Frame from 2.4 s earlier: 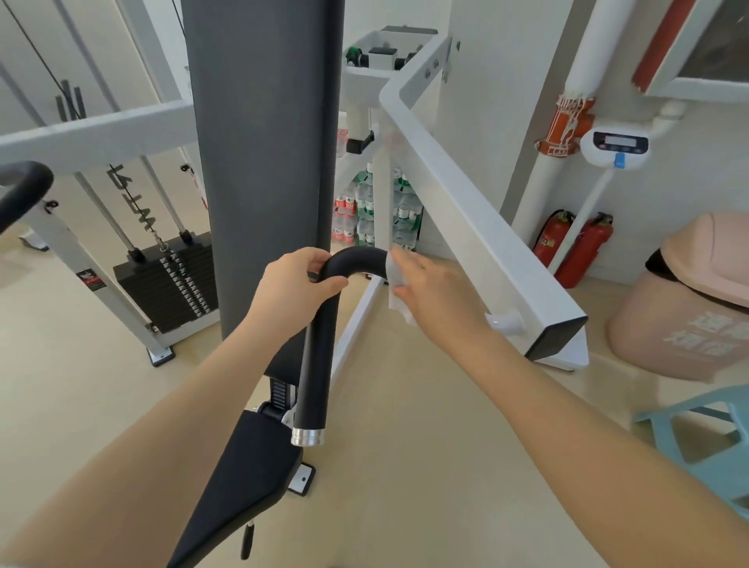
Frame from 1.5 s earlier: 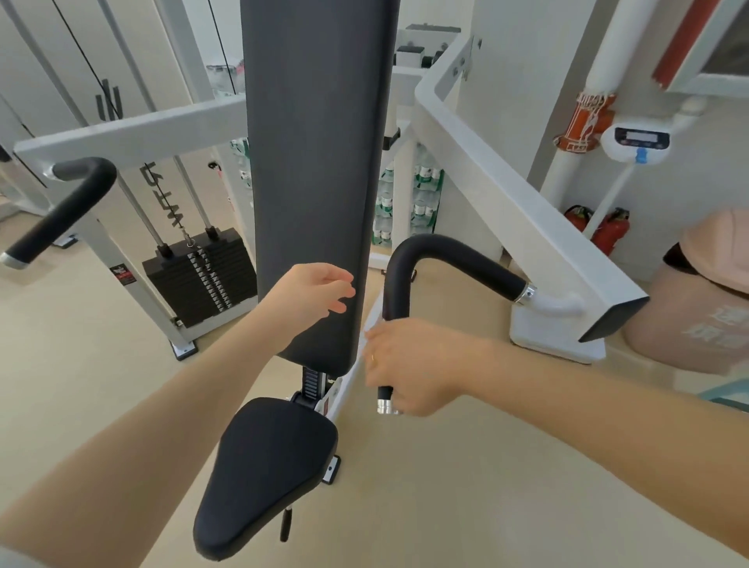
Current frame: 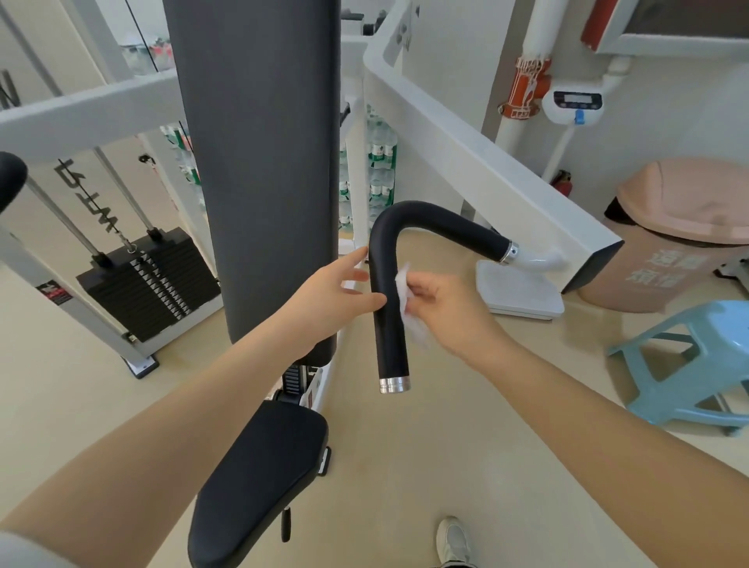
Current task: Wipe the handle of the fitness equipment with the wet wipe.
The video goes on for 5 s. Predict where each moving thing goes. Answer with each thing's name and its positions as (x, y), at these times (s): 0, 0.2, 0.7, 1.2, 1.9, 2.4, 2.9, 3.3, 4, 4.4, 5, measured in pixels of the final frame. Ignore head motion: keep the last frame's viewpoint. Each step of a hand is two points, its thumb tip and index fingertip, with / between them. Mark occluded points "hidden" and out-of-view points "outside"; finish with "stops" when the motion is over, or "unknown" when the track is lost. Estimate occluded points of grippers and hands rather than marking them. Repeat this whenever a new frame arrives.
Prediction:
white wet wipe: (406, 300) (388, 214) (412, 221) (441, 232) (431, 225) (363, 223) (360, 239) (391, 221) (458, 251) (446, 246) (433, 250)
left hand: (386, 291)/(370, 239) (377, 250)/(367, 208) (398, 227)/(394, 199) (396, 225)/(397, 198) (396, 223)/(393, 195) (342, 233)/(354, 198) (344, 230)/(357, 207) (399, 227)/(388, 203) (398, 223)/(392, 195) (393, 223)/(381, 195) (351, 266)/(360, 251)
right hand: (402, 295)/(391, 300) (414, 233)/(399, 209) (434, 228)/(424, 201) (444, 232)/(445, 201) (441, 227)/(432, 206) (409, 229)/(374, 229) (396, 241)/(372, 244) (405, 228)/(398, 207) (481, 255)/(482, 241) (470, 253)/(465, 227) (440, 253)/(425, 236)

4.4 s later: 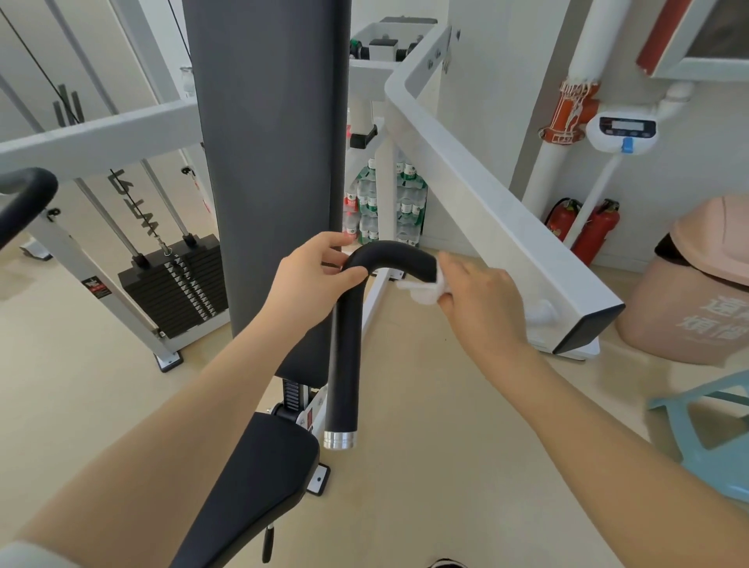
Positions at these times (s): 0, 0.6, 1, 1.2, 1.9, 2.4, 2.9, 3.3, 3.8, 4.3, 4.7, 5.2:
white wet wipe: (426, 289) (402, 296) (383, 283) (376, 290) (329, 391) (348, 369) (334, 333) (438, 270) (371, 267) (362, 336) (231, 353) outside
left hand: (362, 264)/(355, 233) (312, 306)/(326, 290) (331, 327)/(345, 299) (333, 330)/(345, 300) (316, 349)/(341, 301) (290, 351)/(338, 310) (290, 316)/(322, 273) (340, 292)/(347, 265) (327, 300)/(345, 274) (295, 326)/(316, 313) (212, 334)/(211, 327) outside
right hand: (452, 298)/(447, 271) (408, 300)/(394, 280) (379, 276)/(372, 267) (383, 279)/(363, 274) (357, 374)/(332, 373) (347, 385)/(347, 345) (339, 343)/(325, 326) (447, 267)/(448, 268) (370, 297)/(361, 270) (380, 319)/(355, 313) (251, 298)/(225, 321) outside

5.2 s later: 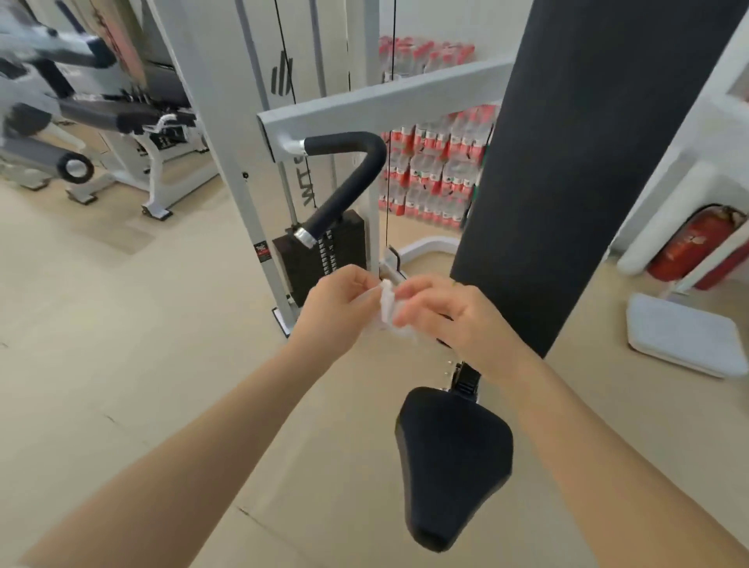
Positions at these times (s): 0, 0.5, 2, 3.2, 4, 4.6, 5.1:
white wet wipe: (391, 307) (303, 215) hidden (392, 132) (383, 152) (342, 187) (315, 211)
left hand: (388, 286)/(384, 296) (279, 212)/(289, 210) (315, 143)/(321, 134) (324, 163)/(340, 132) (326, 168)/(343, 131) (321, 168)/(341, 132) (310, 166)/(330, 148)
right hand: (393, 303)/(392, 319) (306, 207)/(308, 201) (333, 133)/(339, 144) (396, 136)/(397, 139) (387, 153)/(380, 138) (350, 189)/(342, 179) (310, 199)/(318, 212)

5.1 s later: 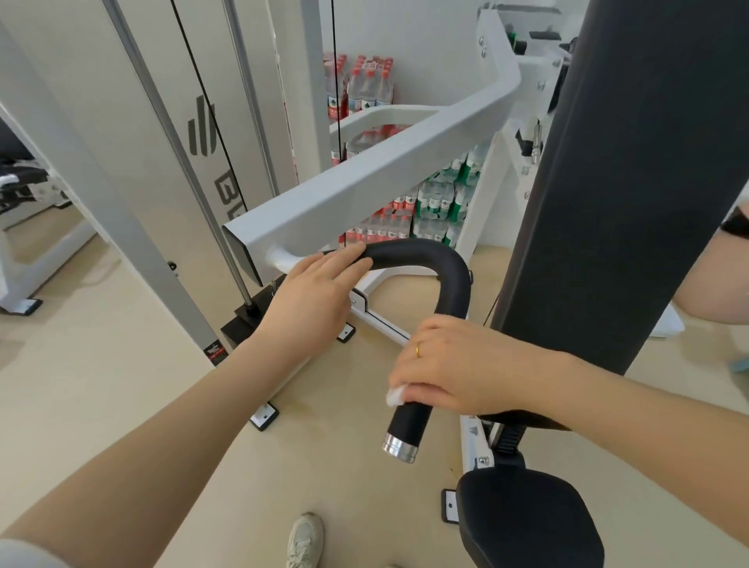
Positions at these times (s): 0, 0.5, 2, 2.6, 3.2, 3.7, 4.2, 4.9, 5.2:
white wet wipe: (397, 396) (335, 248) (328, 248) (377, 260) (423, 272) (418, 276) (430, 289) (463, 286) (444, 334)
left hand: (334, 296)/(359, 264) (325, 274)/(332, 252) (322, 285)/(311, 262) (328, 269)/(330, 248) (389, 267)/(393, 238) (392, 266)/(394, 242) (390, 266)/(393, 240) (387, 266)/(392, 226) (408, 321)/(415, 294)
right hand: (391, 386)/(391, 386) (340, 240)/(351, 256) (363, 233)/(337, 228) (368, 233)/(378, 254) (434, 247)/(418, 252) (443, 260)/(425, 261) (444, 302)/(428, 307) (466, 304)/(460, 290) (447, 349)/(442, 340)

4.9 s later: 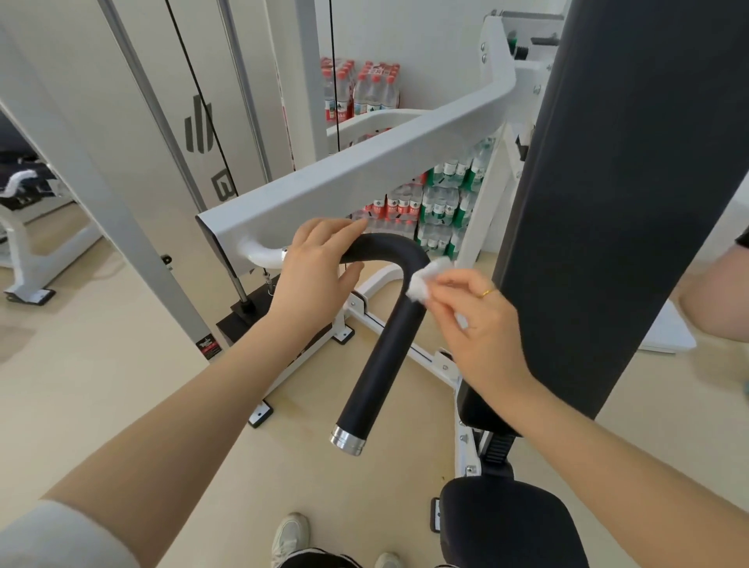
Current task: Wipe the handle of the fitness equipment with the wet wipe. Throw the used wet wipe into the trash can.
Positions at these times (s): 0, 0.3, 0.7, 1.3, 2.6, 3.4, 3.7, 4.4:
white wet wipe: (426, 281) (400, 327) (409, 358) (400, 391) hidden (363, 341) (305, 471) outside
left hand: (353, 259)/(360, 219) (368, 314)/(379, 288) (358, 360)/(386, 333) (368, 388)/(386, 330) (286, 257)/(309, 243) (297, 282)/(314, 245) (331, 330)/(360, 305) outside
right hand: (427, 299)/(423, 285) (401, 342)/(398, 333) (406, 359)/(406, 367) (391, 387)/(383, 365) (359, 271)/(348, 272) (378, 364)/(369, 356) (317, 431)/(307, 444) outside

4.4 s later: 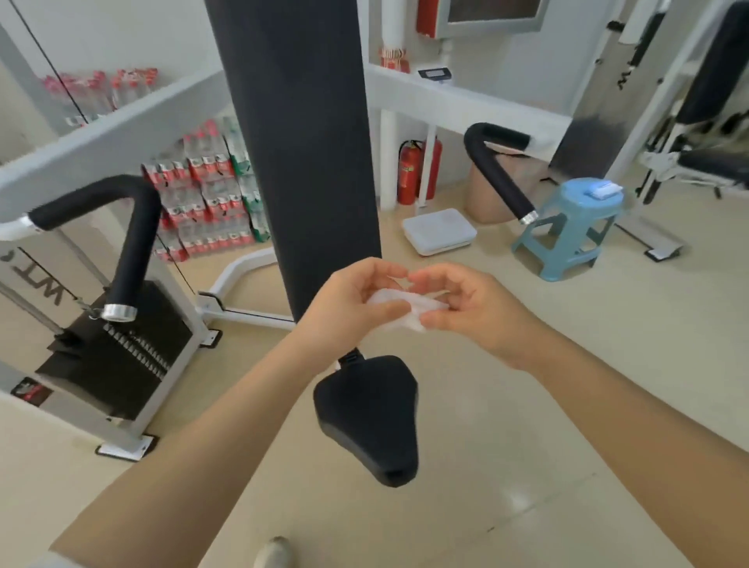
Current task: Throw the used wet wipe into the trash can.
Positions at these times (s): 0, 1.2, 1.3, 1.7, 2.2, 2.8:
white wet wipe: (406, 308) (661, 145) (664, 133) (611, 105) (553, 82) (516, 129)
left hand: (408, 305)/(413, 278) (656, 136)/(663, 135) (659, 129)/(663, 124) (611, 103)/(607, 105) (552, 82)/(554, 81) (504, 116)/(506, 113)
right hand: (414, 319)/(403, 281) (668, 135)/(663, 146) (664, 122)/(661, 131) (612, 108)/(613, 103) (554, 82)/(554, 80) (523, 127)/(519, 129)

